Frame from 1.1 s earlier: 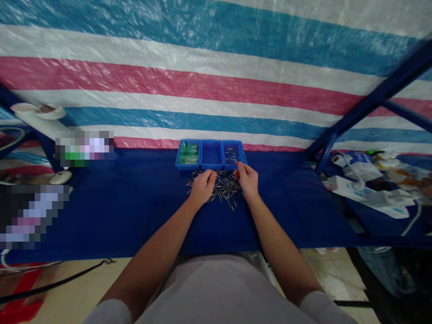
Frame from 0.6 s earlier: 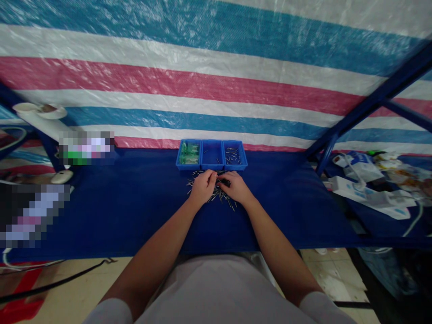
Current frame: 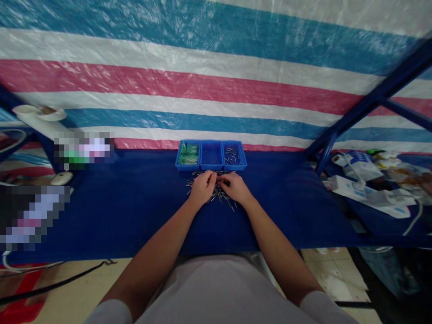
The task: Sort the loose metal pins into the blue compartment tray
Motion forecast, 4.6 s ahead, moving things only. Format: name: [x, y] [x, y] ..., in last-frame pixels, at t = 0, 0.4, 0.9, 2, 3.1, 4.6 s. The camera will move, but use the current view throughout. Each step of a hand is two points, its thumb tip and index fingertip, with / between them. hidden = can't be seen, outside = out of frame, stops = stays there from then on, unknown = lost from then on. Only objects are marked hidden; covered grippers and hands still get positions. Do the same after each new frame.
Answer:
right hand: [220, 182]/[215, 180] [220, 185]/[216, 184] [220, 185]/[217, 184] [224, 174]/[225, 169] stops

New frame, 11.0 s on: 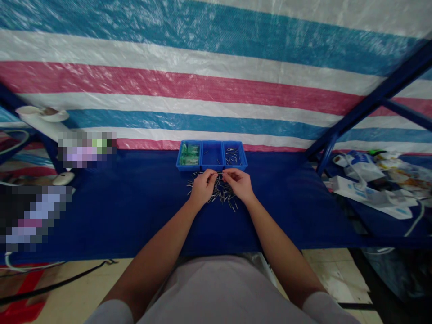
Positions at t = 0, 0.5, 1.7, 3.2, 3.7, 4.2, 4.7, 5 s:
small metal pin: [220, 174] [220, 173] [220, 172] [234, 163] hidden hidden hidden hidden
right hand: [222, 175]/[222, 172] [223, 175]/[222, 172] [224, 174]/[224, 171] [236, 166]/[235, 163] [225, 174]/[222, 172] [220, 185]/[216, 182] [220, 186]/[217, 185] [220, 185]/[215, 180]

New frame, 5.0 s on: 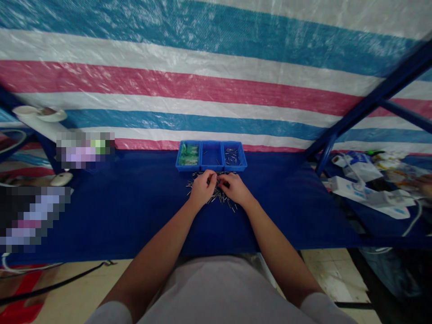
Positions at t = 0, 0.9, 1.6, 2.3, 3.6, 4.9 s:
right hand: [221, 185]/[216, 180] [221, 186]/[215, 176] [223, 177]/[216, 173] [224, 175]/[218, 175] [220, 185]/[218, 183] [225, 174]/[221, 174]

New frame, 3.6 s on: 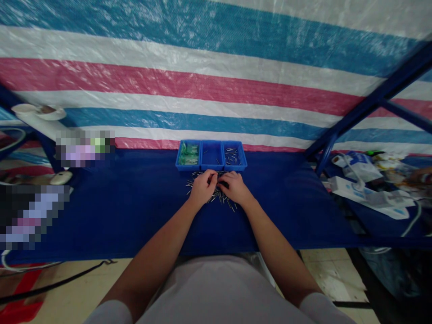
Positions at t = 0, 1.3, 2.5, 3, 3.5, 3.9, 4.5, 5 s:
right hand: [220, 185]/[217, 183] [225, 174]/[220, 174] stops

